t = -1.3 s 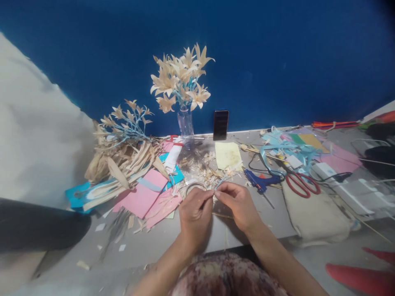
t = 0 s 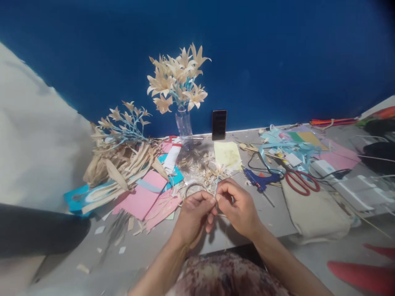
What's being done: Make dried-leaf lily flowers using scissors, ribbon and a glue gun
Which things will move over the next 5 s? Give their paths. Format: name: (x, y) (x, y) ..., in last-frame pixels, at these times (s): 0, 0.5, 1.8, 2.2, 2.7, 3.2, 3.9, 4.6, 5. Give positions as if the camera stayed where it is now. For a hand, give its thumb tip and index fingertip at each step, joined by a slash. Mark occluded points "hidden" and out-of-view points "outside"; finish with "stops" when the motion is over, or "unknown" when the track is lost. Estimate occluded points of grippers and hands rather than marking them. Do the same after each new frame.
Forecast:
small dried-leaf lily with blue-wrapped stem: (219, 175) (223, 178) (219, 180) (210, 184) (195, 184) (192, 184) (182, 178) (191, 176) (203, 158)
left hand: (218, 198)/(214, 207) (208, 196)/(211, 205) (211, 192)/(212, 190) (218, 200)/(210, 204) (205, 192)/(199, 198) (208, 195)/(207, 202) (204, 189)/(194, 200) (209, 191)/(203, 198) (215, 183)/(210, 181)
right hand: (220, 196)/(219, 201) (215, 195)/(212, 198) (214, 200)/(215, 209) (213, 208)/(217, 215) (212, 201)/(210, 207) (213, 200)/(211, 211) (207, 214)/(205, 221) (213, 204)/(213, 206) (213, 188)/(213, 197)

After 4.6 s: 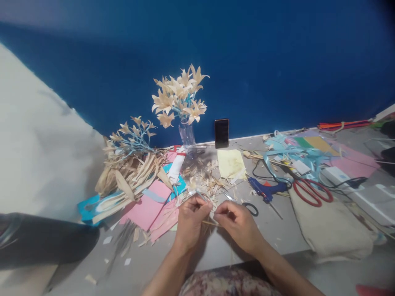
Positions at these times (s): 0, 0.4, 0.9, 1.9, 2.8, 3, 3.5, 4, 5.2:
small dried-leaf lily with blue-wrapped stem: (194, 187) (202, 159) (201, 153) (217, 168) (216, 155) (213, 159) (172, 154) (182, 144) (206, 126)
left hand: (212, 202)/(206, 209) (216, 194)/(212, 191) (215, 185)/(206, 190) (229, 191)/(222, 195) (217, 184)/(214, 176) (226, 190)/(221, 183) (198, 182)/(195, 184) (190, 169)/(191, 170) (209, 145)/(209, 147)
right hand: (216, 215)/(216, 218) (215, 199)/(215, 208) (214, 199)/(214, 199) (223, 199)/(222, 209) (219, 194)/(221, 207) (222, 195)/(220, 204) (200, 188)/(196, 190) (214, 183)/(210, 189) (241, 181)/(244, 193)

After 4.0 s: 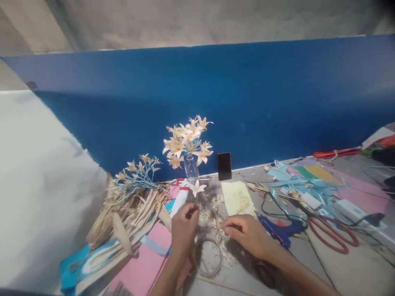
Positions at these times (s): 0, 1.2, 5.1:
small dried-leaf lily with blue-wrapped stem: (196, 190) (208, 169) (250, 152)
left hand: (199, 210)/(200, 211) (216, 180)/(216, 181) unknown
right hand: (226, 229)/(222, 236) (255, 225)/(260, 240) (268, 175)/(261, 176)

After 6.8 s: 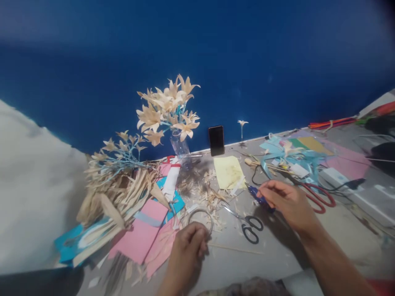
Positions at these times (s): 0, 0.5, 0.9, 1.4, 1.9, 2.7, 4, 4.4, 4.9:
large dried-leaf lily blossom: hidden hidden hidden hidden hidden hidden (209, 220) (211, 225) (173, 206)
left hand: (205, 226)/(209, 237) (182, 227)/(179, 235) (191, 230)/(193, 242) (196, 230)/(194, 242) (208, 225)/(206, 243) (214, 209)/(211, 208) (217, 228)/(217, 229) (218, 229)/(219, 230) (194, 217)/(192, 218)
right hand: (260, 188)/(259, 194) (224, 207)/(224, 213) (221, 209)/(223, 213) (247, 205)/(257, 225) (231, 220)/(234, 231) (236, 216)/(247, 232) (218, 227)/(214, 231) (220, 226)/(216, 230) (227, 222)/(227, 232)

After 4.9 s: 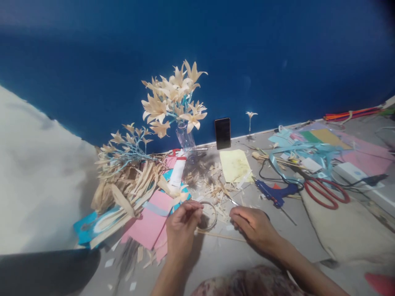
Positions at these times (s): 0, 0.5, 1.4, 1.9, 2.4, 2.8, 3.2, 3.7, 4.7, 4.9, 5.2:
large dried-leaf lily blossom: (180, 197) (142, 201) (157, 185) (184, 180) hidden hidden hidden hidden hidden hidden hidden
coil of thin wire: (206, 216) (206, 216) (205, 233) (208, 234) (208, 231) stops
left hand: (200, 208)/(199, 209) (176, 214)/(173, 216) (180, 206)/(178, 209) (207, 212)/(208, 212) (182, 184)/(181, 188) (181, 183)/(179, 182) (209, 220)/(214, 227) (209, 237)/(208, 255) unknown
right hand: (233, 214)/(233, 223) (221, 211)/(222, 216) (212, 213)/(212, 214) (213, 222)/(214, 226) (217, 213)/(219, 220) (219, 211)/(219, 217) (218, 221)/(218, 225) (214, 258)/(219, 252) (232, 214)/(235, 217) (232, 213)/(235, 216) (233, 210)/(235, 216)

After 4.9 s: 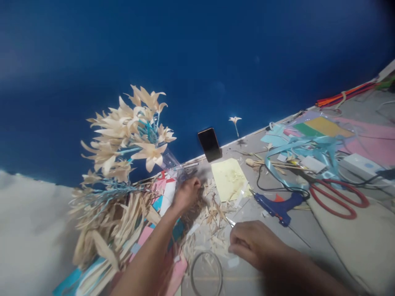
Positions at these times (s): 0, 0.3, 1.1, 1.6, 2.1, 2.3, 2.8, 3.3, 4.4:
small dried-leaf bud: hidden hidden (212, 239) (220, 270) (246, 230) (246, 225) hidden hidden hidden
left hand: (197, 186)/(200, 190) (196, 191)/(202, 189) (208, 243)/(205, 245) (216, 280)/(221, 281) (201, 269)/(196, 276) (192, 265)/(193, 278) (185, 270)/(188, 277) (158, 276)/(167, 273) (176, 247)/(181, 253)
right hand: (232, 248)/(236, 251) (233, 245)/(236, 252) (227, 251)/(220, 241) (224, 279)/(232, 278) (251, 233)/(253, 239) (253, 226)/(253, 230) (240, 238)/(249, 245) (222, 266)/(225, 263) (218, 260)/(222, 267)

